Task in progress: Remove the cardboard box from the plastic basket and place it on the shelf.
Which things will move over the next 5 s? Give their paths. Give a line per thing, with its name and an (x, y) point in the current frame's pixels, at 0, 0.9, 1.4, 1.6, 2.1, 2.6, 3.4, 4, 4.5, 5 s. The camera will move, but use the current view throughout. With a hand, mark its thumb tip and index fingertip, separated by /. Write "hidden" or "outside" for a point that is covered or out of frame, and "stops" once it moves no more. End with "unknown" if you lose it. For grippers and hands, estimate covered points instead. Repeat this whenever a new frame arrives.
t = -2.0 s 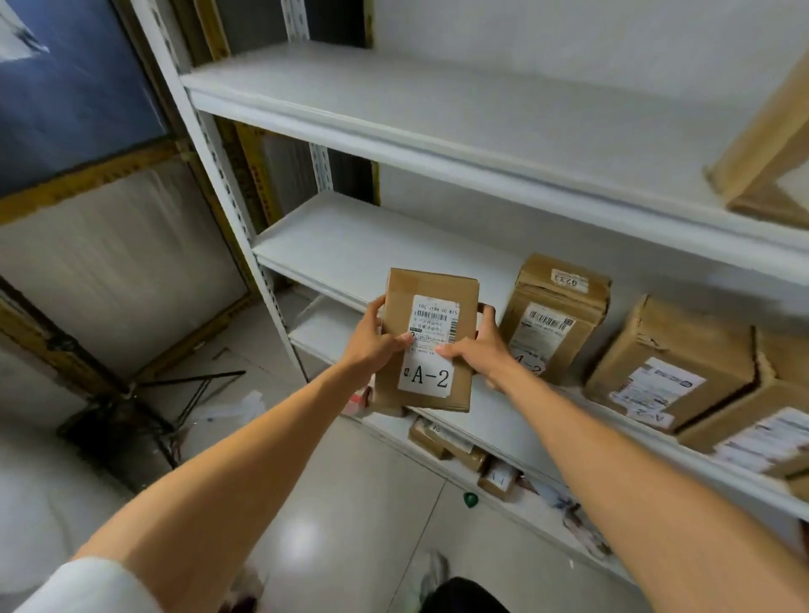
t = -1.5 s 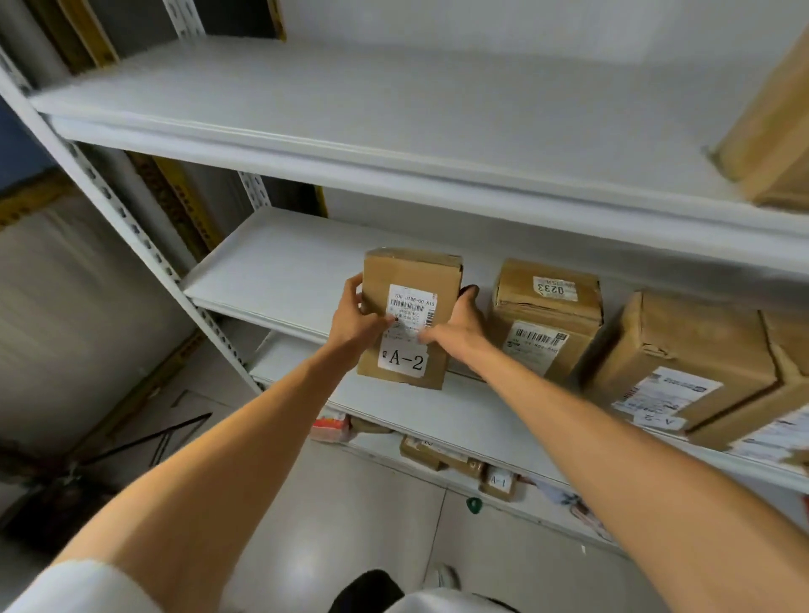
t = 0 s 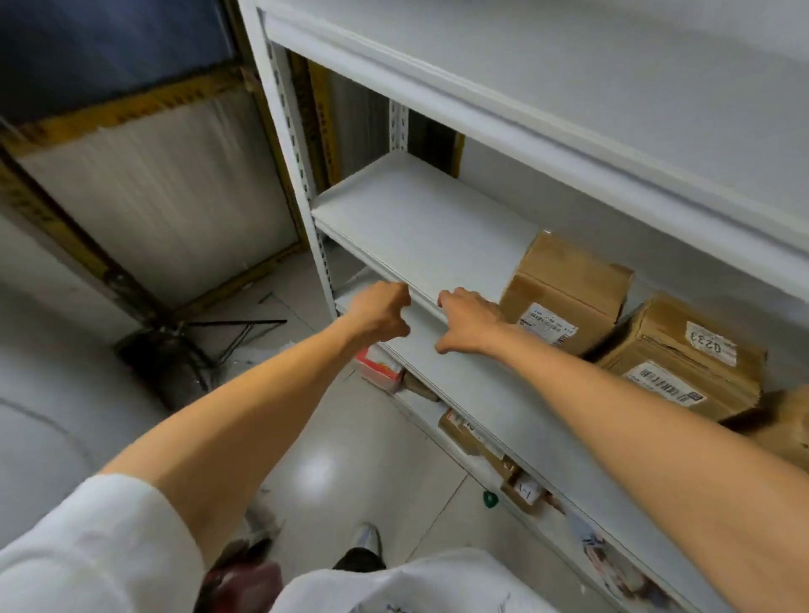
left hand: (402, 328)/(405, 299) outside unknown
right hand: (434, 347)/(442, 305) outside unknown

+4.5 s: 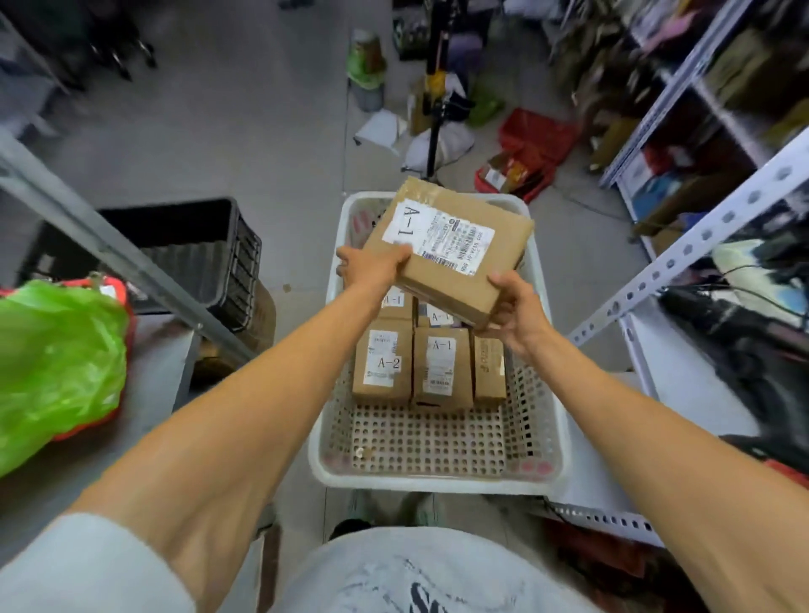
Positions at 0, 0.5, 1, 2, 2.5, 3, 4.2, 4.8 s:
cardboard box with A-1 at the label's bottom: (449, 250) (417, 296) (410, 272) outside outside hidden hidden hidden
left hand: (408, 249)/(357, 246) (411, 292)/(411, 228) (396, 267)/(365, 243) outside/(495, 503) outside unknown
right hand: (484, 280)/(475, 280) (461, 280)/(446, 250) (430, 288)/(445, 246) outside/(551, 586) outside unknown

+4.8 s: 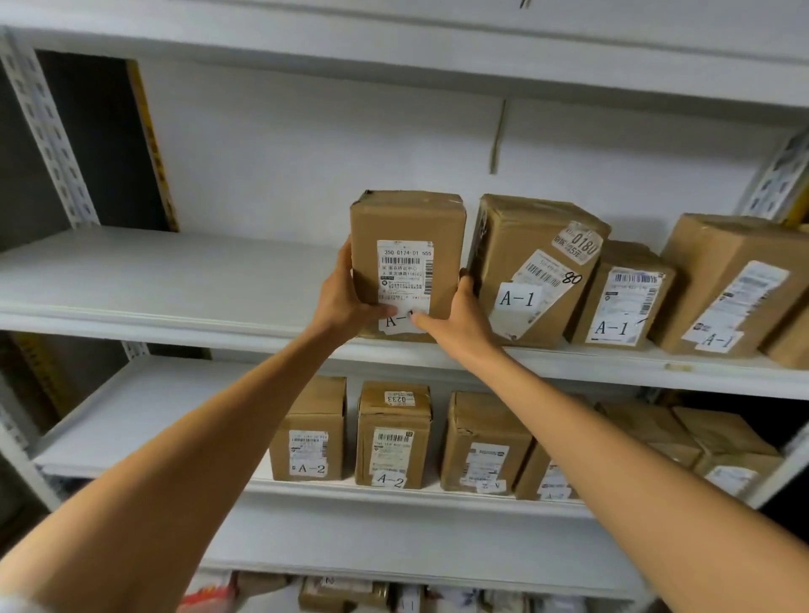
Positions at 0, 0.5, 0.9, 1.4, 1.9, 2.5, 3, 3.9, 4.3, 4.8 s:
left hand: (394, 315)/(357, 243) (354, 361)/(350, 332) (252, 413)/(240, 385) outside unknown
right hand: (409, 312)/(462, 270) (417, 351)/(422, 332) (289, 412)/(285, 376) outside unknown

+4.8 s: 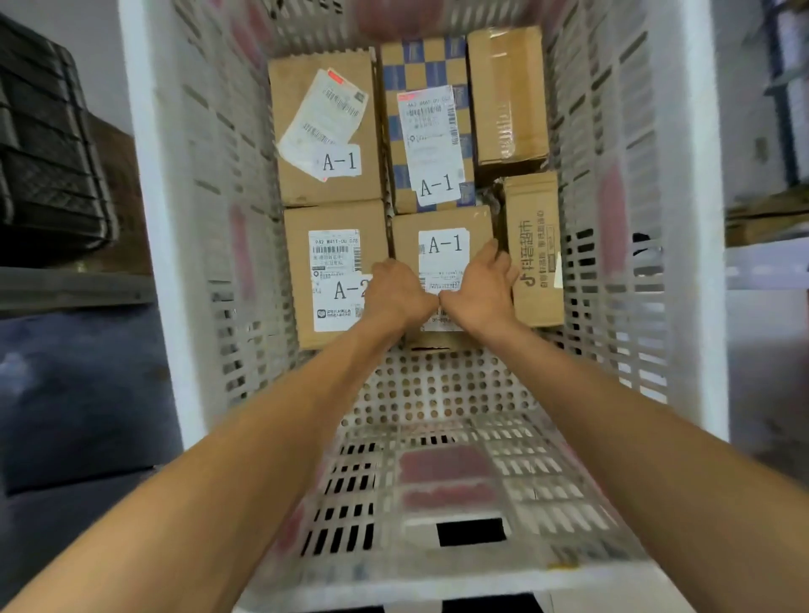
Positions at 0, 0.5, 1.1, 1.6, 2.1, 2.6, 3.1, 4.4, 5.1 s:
cardboard box with A-1 at the label's top: (444, 272) (450, 291) (442, 274) (446, 196) hidden hidden hidden hidden hidden
left hand: (424, 297)/(396, 274) (433, 322)/(412, 279) (447, 326)/(401, 256) (423, 279)/(346, 137) unknown
right hand: (442, 296)/(488, 247) (466, 302)/(504, 270) (470, 290)/(500, 226) (436, 300)/(515, 157) unknown

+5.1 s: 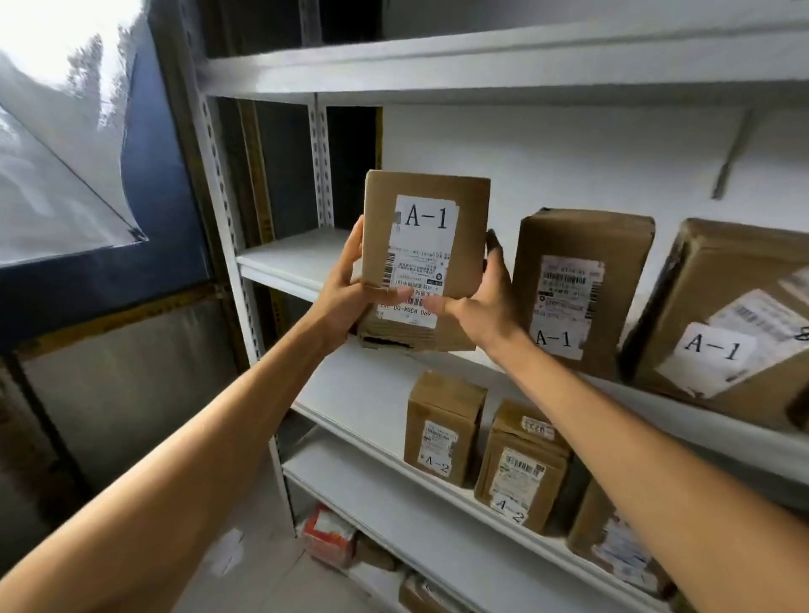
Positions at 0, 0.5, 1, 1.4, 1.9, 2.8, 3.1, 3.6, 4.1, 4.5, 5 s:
cardboard box with A-1 at the label's top: (422, 262) (445, 244) (447, 253) (447, 254) (455, 259) hidden hidden hidden hidden hidden hidden
left hand: (410, 296)/(380, 217) (428, 276)/(426, 216) (436, 290)/(427, 236) (434, 291)/(422, 240) (381, 328)/(377, 308) unknown
right hand: (418, 302)/(474, 244) (439, 284)/(512, 244) (451, 297)/(511, 250) (453, 299)/(506, 256) (394, 339)/(411, 300) unknown

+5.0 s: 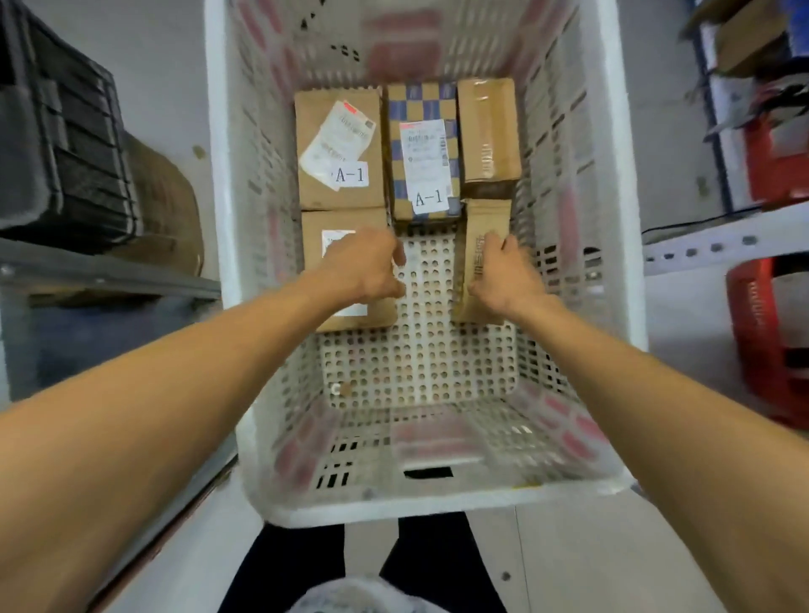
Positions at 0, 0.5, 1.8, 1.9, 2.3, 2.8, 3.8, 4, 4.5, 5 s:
slim taped cardboard box labeled A-2: (483, 259) (472, 270) (438, 298) (442, 279) (476, 181) (565, 328) outside outside hidden hidden
left hand: (406, 288)/(404, 261) (422, 291)/(418, 269) (386, 303)/(385, 288) (386, 292)/(381, 275) (339, 207)/(325, 161) outside/(316, 485) unknown
right hand: (475, 279)/(489, 241) (440, 299)/(499, 247) (444, 321)/(464, 303) (451, 306)/(482, 275) (517, 235)/(651, 51) unknown

